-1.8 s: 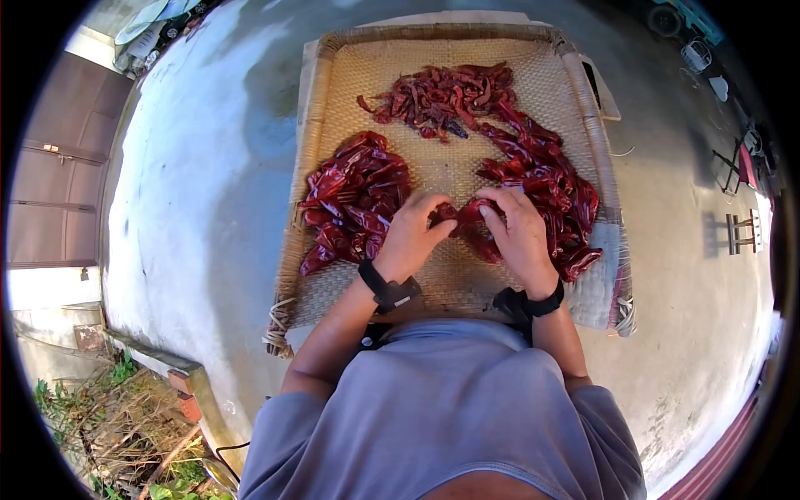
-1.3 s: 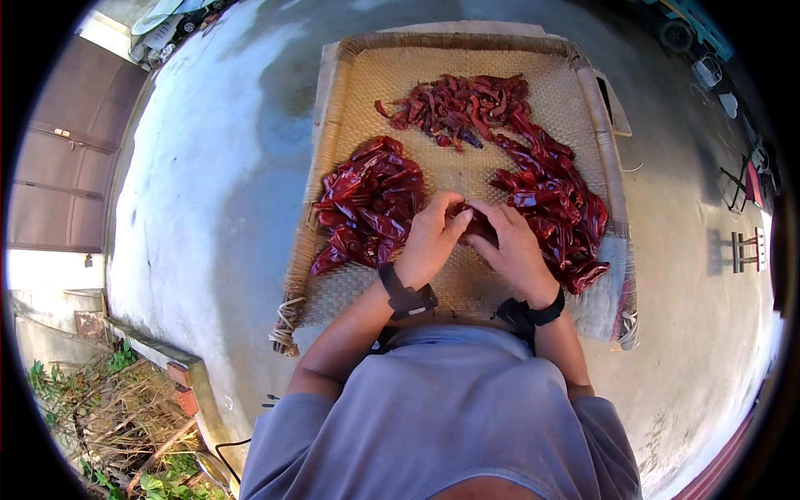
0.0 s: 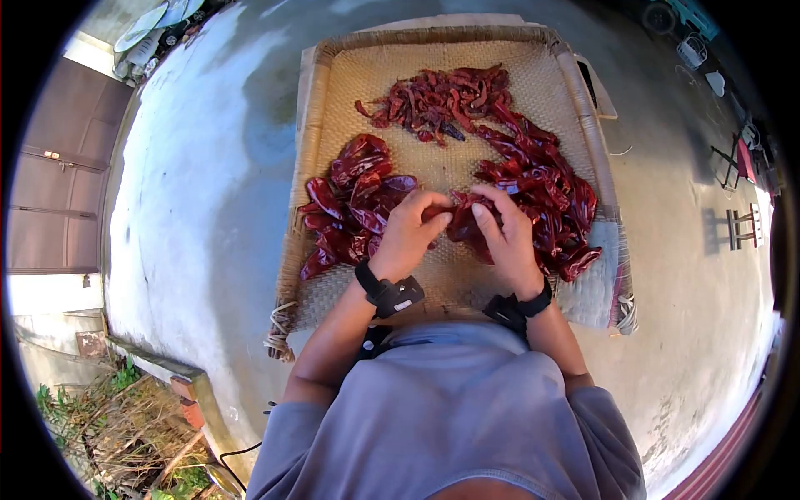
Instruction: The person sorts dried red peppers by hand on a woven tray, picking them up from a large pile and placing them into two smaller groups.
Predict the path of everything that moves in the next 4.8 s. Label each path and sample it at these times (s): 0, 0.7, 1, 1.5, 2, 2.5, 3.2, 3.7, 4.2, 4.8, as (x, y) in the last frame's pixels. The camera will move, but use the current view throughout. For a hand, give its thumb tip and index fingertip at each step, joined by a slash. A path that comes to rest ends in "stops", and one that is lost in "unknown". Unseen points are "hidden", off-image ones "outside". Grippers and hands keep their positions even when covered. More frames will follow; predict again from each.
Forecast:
slender red dried pepper: (435, 212) (427, 207) (428, 204) (495, 245) hidden hidden hidden hidden hidden hidden
glossy red dried pepper: hidden hidden hidden hidden hidden hidden hidden hidden (430, 162) (450, 200)
left hand: (445, 217)/(446, 205) (413, 212)/(417, 200) (415, 213)/(415, 201) (485, 244)/(496, 229) (338, 179)/(345, 163) (456, 179)/(457, 165) (366, 148)/(376, 129) (361, 159)/(366, 149) (407, 161)/(419, 154) (436, 197)/(433, 189)
right hand: (477, 207)/(477, 188) (481, 218)/(471, 198) (481, 208)/(479, 195) (569, 192)/(578, 174) (518, 204)/(518, 179) (533, 191)/(531, 172) (523, 197)/(521, 178) (518, 200)/(514, 182) (478, 208)/(486, 176) (526, 187)/(532, 177)

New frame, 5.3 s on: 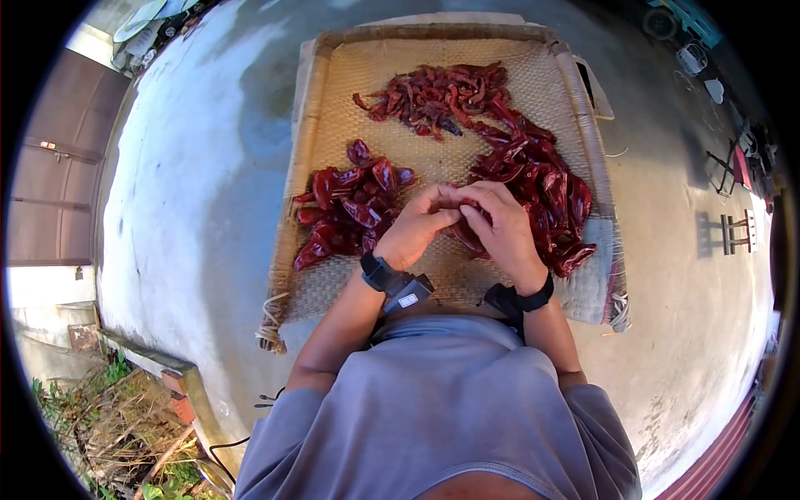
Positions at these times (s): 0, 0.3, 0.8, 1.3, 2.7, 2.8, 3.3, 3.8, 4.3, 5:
glossy red dried pepper: (460, 205) (467, 206) (473, 196) hidden hidden hidden hidden hidden hidden hidden
wrinkled glossy red pepper: hidden hidden hidden hidden hidden hidden (451, 170) (437, 177) (459, 189) hidden
left hand: (456, 212)/(460, 194) (447, 204)/(452, 183) (455, 206)/(453, 184) (375, 181)/(379, 161) (362, 166)/(368, 152) (363, 158)/(365, 151) (439, 188)/(438, 167) (426, 182)/(432, 170) (448, 197)/(452, 177) (444, 193)/(448, 175)
right hand: (470, 208)/(469, 188) (544, 182)/(546, 168) (488, 201)/(486, 182) (539, 186)/(543, 174) (539, 185)/(539, 168) (539, 186)/(539, 170) (456, 194)/(459, 158) (543, 166)/(551, 150) (500, 189)/(504, 163) (490, 192)/(496, 162)

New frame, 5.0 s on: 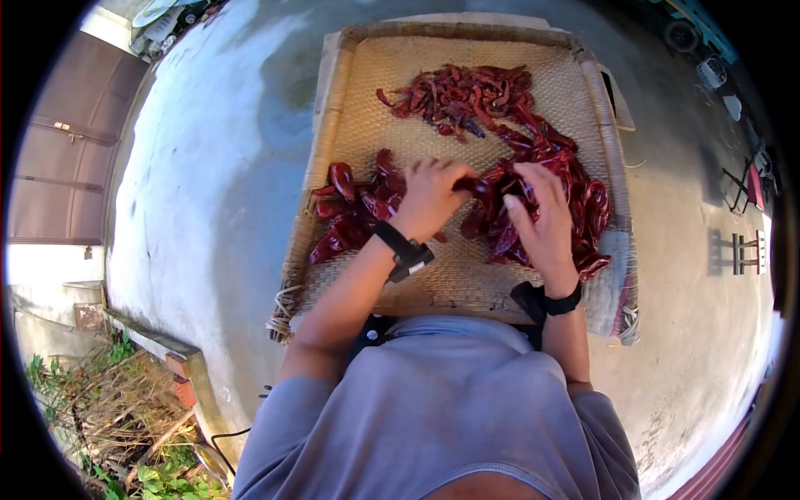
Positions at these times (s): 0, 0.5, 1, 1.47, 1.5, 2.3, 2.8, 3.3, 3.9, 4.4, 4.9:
long red dried pepper: hidden hidden (507, 175) (545, 163) (545, 163) (545, 163) (545, 163) (545, 163) hidden hidden hidden
flat pointed red pepper: hidden hidden hidden hidden hidden (384, 151) (498, 192) (588, 156) (588, 163) stops
broad glossy red pepper: hidden hidden hidden hidden hidden hidden hidden hidden (421, 189) (477, 198) hidden
left hand: (466, 195)/(471, 177) (402, 178)/(394, 164) (477, 199)/(488, 180) (437, 193)/(441, 169) (426, 187)/(429, 165) (376, 167)/(374, 152) (455, 201)/(460, 189) (389, 194)/(388, 173) (413, 190)/(411, 177) (461, 218)/(460, 195) (473, 249)/(485, 225)
right hand: (513, 198)/(521, 168) (592, 183)/(596, 169) (537, 190)/(538, 167) (535, 194)/(532, 179) (539, 193)/(538, 178) (571, 180)/(573, 165) (521, 198)/(521, 182) (573, 176)/(590, 162) (507, 191)/(514, 166) (497, 203)/(497, 183) (567, 190)/(574, 173)

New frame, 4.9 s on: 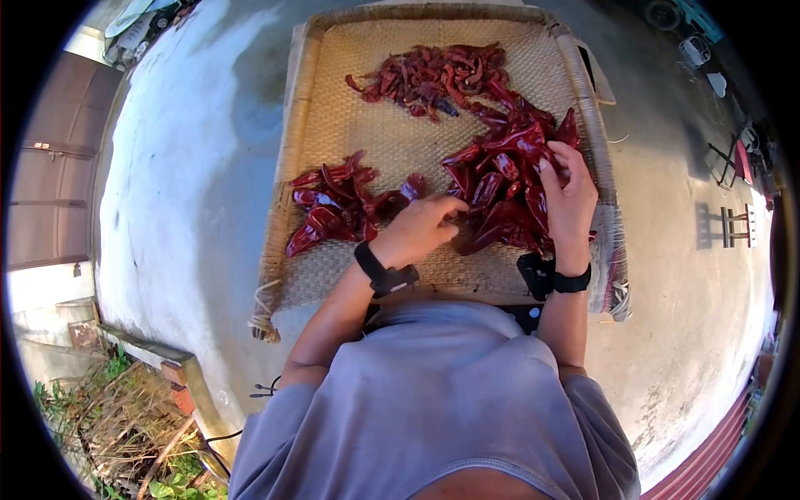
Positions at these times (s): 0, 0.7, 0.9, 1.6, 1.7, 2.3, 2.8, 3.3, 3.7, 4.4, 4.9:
dull red dried pepper: hidden (416, 202) (435, 195) hidden hidden hidden hidden hidden hidden hidden hidden
small glossy red pepper: (411, 187) (411, 187) (413, 185) (421, 176) (444, 174) hidden hidden hidden hidden hidden hidden
dark red dried pepper: hidden hidden hidden hidden hidden hidden hidden (405, 216) (447, 197) hidden hidden
left hand: (451, 230)/(462, 205) (398, 195)/(399, 183) (423, 196)/(421, 185) (413, 204)/(421, 189) (432, 203)/(444, 183) (381, 206)/(381, 188) (443, 203)/(445, 188) (391, 218)/(398, 204) (432, 211)/(431, 194) (378, 183)/(391, 173) (368, 174)/(368, 161)
right hand: (545, 164)/(552, 146) (513, 175)/(515, 154) (461, 199)/(460, 167) (537, 175)/(540, 153) (526, 174)/(529, 151) (516, 178)/(513, 167) (467, 204)/(465, 173) (480, 205)/(477, 184) (453, 205)/(454, 186) (472, 147)/(474, 132) (442, 153)/(430, 141)

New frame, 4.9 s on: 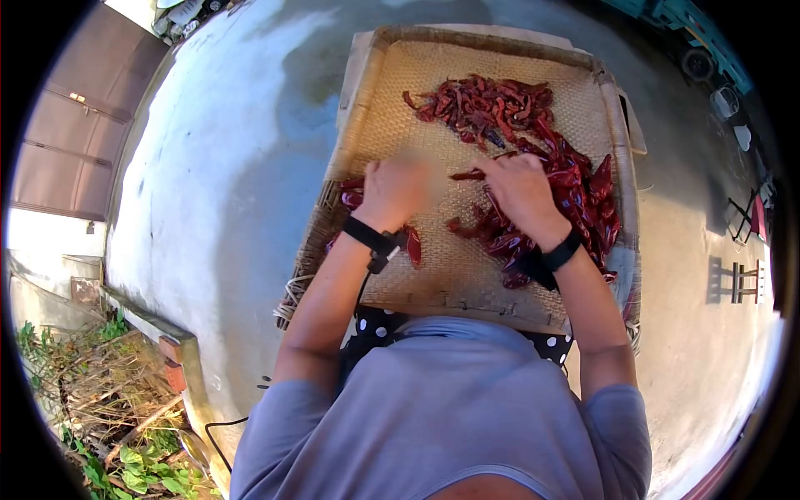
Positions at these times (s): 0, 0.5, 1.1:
narrow red dried pepper: (470, 175) (500, 162) (503, 161)
small wrinkled red pepper: hidden (408, 185) (424, 194)
left hand: (420, 189)/(421, 177) (399, 198)/(389, 183) (414, 198)/(415, 189)
right hand: (492, 180)/(482, 168) (514, 173)/(516, 162) (450, 212)/(441, 195)

